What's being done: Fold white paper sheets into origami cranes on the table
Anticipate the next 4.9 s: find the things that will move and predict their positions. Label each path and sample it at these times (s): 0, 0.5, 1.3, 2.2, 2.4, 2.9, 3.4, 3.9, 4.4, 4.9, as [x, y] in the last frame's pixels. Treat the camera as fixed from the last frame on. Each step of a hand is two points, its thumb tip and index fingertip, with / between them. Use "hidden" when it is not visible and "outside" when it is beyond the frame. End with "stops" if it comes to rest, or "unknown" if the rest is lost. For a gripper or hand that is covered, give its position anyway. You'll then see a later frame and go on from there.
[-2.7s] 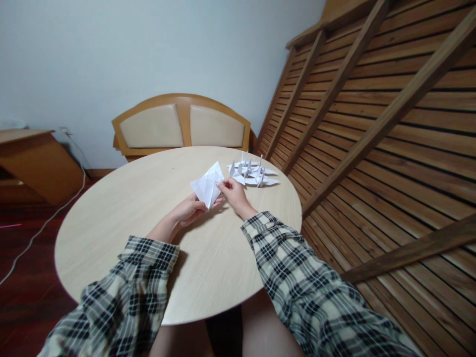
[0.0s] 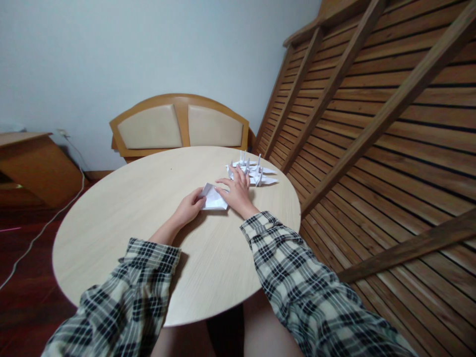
partly folded white origami paper: [213, 198] [213, 199] [213, 199] [214, 199] [210, 194] [205, 189] [203, 190] [204, 191] [203, 194] [207, 194]
left hand: [208, 201]/[210, 192] [208, 202]/[209, 198] [206, 191]/[208, 201] [211, 202]/[212, 198] [208, 197]/[208, 196] [201, 188]/[201, 195] [194, 188]/[195, 197] [194, 184]/[199, 191] [193, 186]/[191, 183] [197, 194]/[196, 187]
right hand: [215, 189]/[216, 185] [215, 191]/[215, 191] [221, 189]/[217, 187] [219, 184]/[217, 182] [217, 183]/[217, 180] [207, 197]/[208, 199] [209, 197]/[208, 199] [213, 195]/[210, 196] [218, 192]/[214, 193] [220, 188]/[216, 189]

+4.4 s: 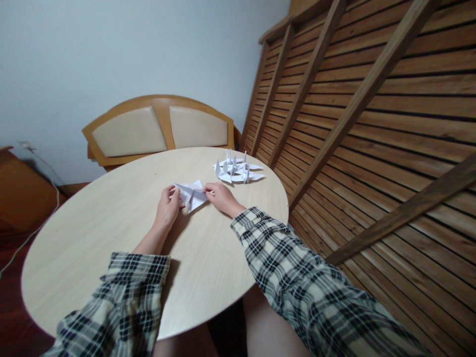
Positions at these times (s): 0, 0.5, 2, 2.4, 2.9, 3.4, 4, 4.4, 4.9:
partly folded white origami paper: [191, 196] [196, 196] [198, 200] [192, 202] [192, 202] [194, 200] [189, 203] [193, 202] [197, 205]
left hand: [179, 190]/[178, 187] [185, 198]/[183, 190] [185, 197]/[183, 202] [180, 198]/[179, 196] [182, 199]/[184, 202] [180, 200]/[183, 201] [180, 200]/[180, 203] [183, 202]/[183, 202] [184, 208]/[190, 204]

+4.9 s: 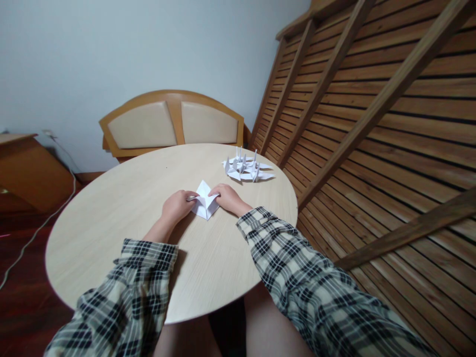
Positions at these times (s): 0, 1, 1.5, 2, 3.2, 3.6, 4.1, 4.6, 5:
left hand: [192, 202]/[198, 198] [195, 189]/[193, 203] [198, 190]/[200, 198] [203, 194]/[199, 198] [200, 195]/[197, 198] [199, 195]/[197, 194] [199, 196]/[197, 190] [205, 199]/[207, 196] [200, 202]/[208, 195]
right hand: [218, 197]/[208, 197] [216, 191]/[215, 195] [217, 190]/[216, 194] [213, 189]/[212, 190] [214, 184]/[215, 192] [213, 196]/[211, 194] [210, 194]/[215, 195] [215, 194]/[218, 198] [213, 190]/[207, 185]

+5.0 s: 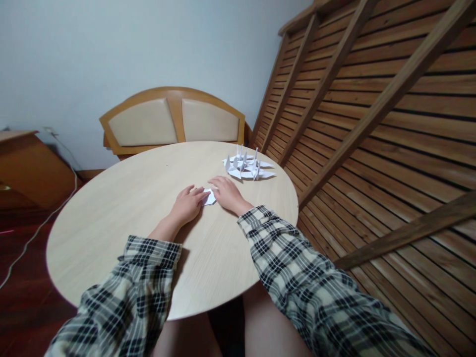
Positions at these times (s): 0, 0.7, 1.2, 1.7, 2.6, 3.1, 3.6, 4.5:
right hand: [213, 189]/[208, 183] [213, 199]/[205, 194] [212, 199]/[210, 199] [213, 194]/[211, 190] [212, 196]/[208, 191] [207, 200]/[207, 194] [209, 200]/[206, 197] [208, 199]/[206, 198]

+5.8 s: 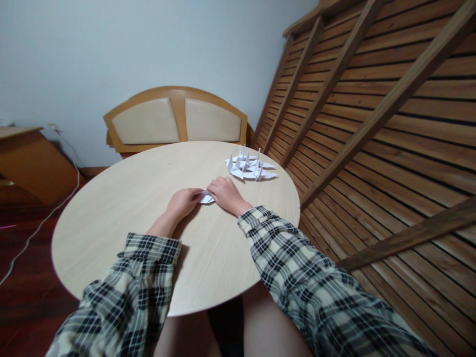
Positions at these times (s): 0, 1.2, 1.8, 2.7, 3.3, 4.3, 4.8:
left hand: [200, 197]/[205, 194] [209, 199]/[214, 195] [213, 196]/[215, 199] [202, 200]/[197, 186] [218, 211]/[216, 200] [210, 201]/[207, 191] [210, 201]/[211, 194]
right hand: [208, 193]/[208, 194] [217, 175]/[217, 177] [216, 179]/[220, 187] [220, 183]/[223, 187] [219, 184]/[221, 187] [212, 191]/[210, 192] [217, 192]/[211, 194]

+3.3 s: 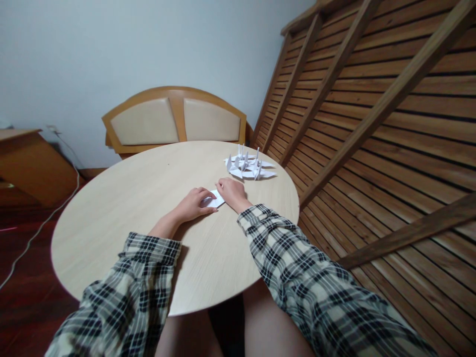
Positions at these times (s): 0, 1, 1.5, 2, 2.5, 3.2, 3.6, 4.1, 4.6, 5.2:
partly folded white origami paper: [213, 199] [208, 196] [209, 197] [209, 198] [209, 199] [210, 199] [211, 201] [207, 201] [208, 189] [203, 183]
left hand: [217, 210]/[215, 200] [209, 200]/[206, 191] [209, 201]/[210, 194] [210, 201]/[207, 198] [208, 201]/[207, 198] [210, 204]/[208, 201] [209, 204]/[209, 202] [201, 197]/[202, 198] [203, 189]/[202, 193] [201, 183]/[202, 185]
right hand: [218, 184]/[219, 187] [211, 191]/[209, 191] [215, 192]/[210, 194] [211, 195]/[212, 193] [211, 194]/[210, 194] [211, 194]/[210, 194] [211, 196]/[210, 197] [208, 195]/[206, 195] [212, 180]/[208, 177] [206, 182]/[202, 182]

